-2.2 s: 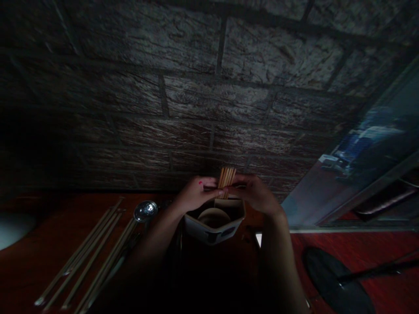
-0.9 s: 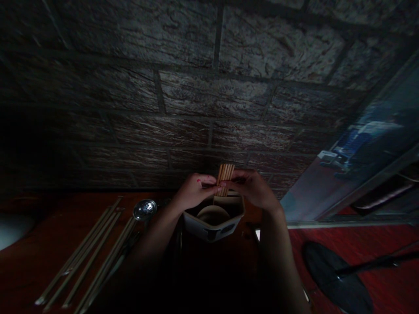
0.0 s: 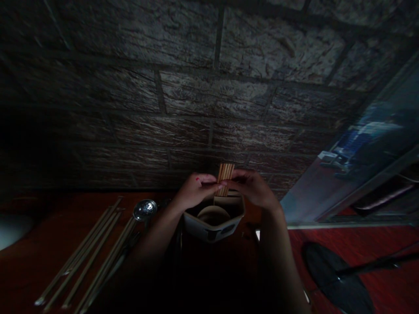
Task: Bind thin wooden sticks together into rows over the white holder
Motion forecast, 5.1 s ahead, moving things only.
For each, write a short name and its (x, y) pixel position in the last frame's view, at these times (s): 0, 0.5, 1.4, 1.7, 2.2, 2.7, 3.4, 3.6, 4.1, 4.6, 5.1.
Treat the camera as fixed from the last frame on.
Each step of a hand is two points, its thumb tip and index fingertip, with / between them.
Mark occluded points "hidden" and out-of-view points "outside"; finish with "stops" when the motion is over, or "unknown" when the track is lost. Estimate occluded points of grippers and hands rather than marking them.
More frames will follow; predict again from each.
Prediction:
right hand: (224, 184)/(222, 182) (225, 187)/(222, 182) (226, 187)/(223, 183) (226, 187)/(222, 183) (226, 187)/(223, 184) (226, 189)/(223, 184) (225, 189)/(223, 183) (225, 189)/(223, 183) (227, 186)/(224, 181) (225, 192)/(221, 188) (224, 192)/(221, 188)

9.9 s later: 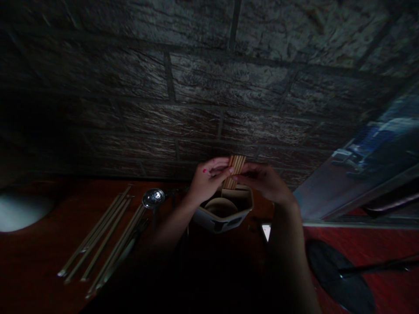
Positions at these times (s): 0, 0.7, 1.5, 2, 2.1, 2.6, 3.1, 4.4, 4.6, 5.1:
left hand: (234, 170)/(233, 162) (235, 172)/(233, 164) (235, 172)/(234, 165) (235, 174)/(234, 168) (235, 174)/(235, 169) (236, 178)/(235, 171) (234, 176)/(233, 168) (234, 175)/(233, 171) (233, 176)/(234, 173) (233, 177)/(234, 178)

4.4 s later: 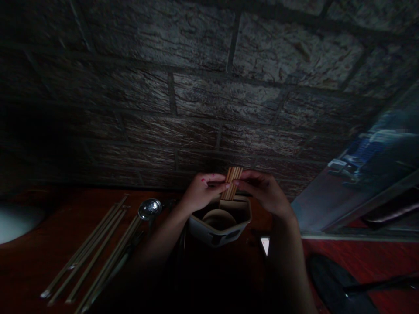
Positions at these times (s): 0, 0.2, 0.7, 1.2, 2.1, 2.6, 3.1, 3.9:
left hand: (232, 186)/(231, 183) (231, 187)/(232, 184) (231, 188)/(232, 189) (231, 188)/(231, 189) (231, 191)/(230, 192) (232, 192)/(232, 190) stops

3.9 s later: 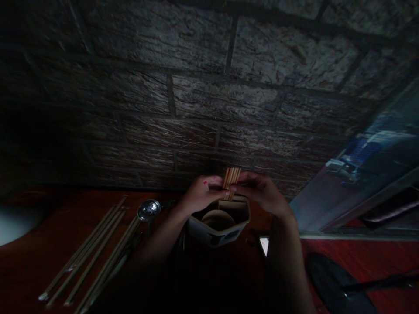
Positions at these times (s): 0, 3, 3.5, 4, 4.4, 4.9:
bunch of long wrapped chopsticks: (88, 250) hidden hidden (94, 245) stops
right hand: (234, 189)/(232, 182) (171, 254)/(182, 271) (168, 258)/(179, 275) (175, 253)/(187, 274) (260, 161)/(262, 152) (242, 174)/(240, 166)

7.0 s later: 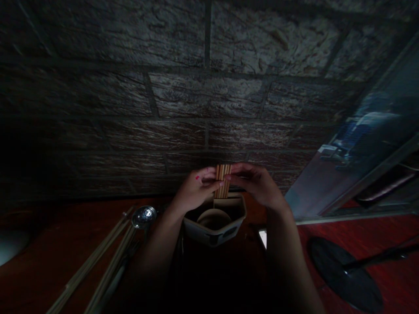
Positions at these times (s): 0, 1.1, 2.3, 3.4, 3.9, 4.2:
right hand: (227, 179)/(225, 172) (229, 180)/(227, 173) (227, 181)/(225, 175) outside (164, 266)/(166, 268) (169, 267)/(171, 272)

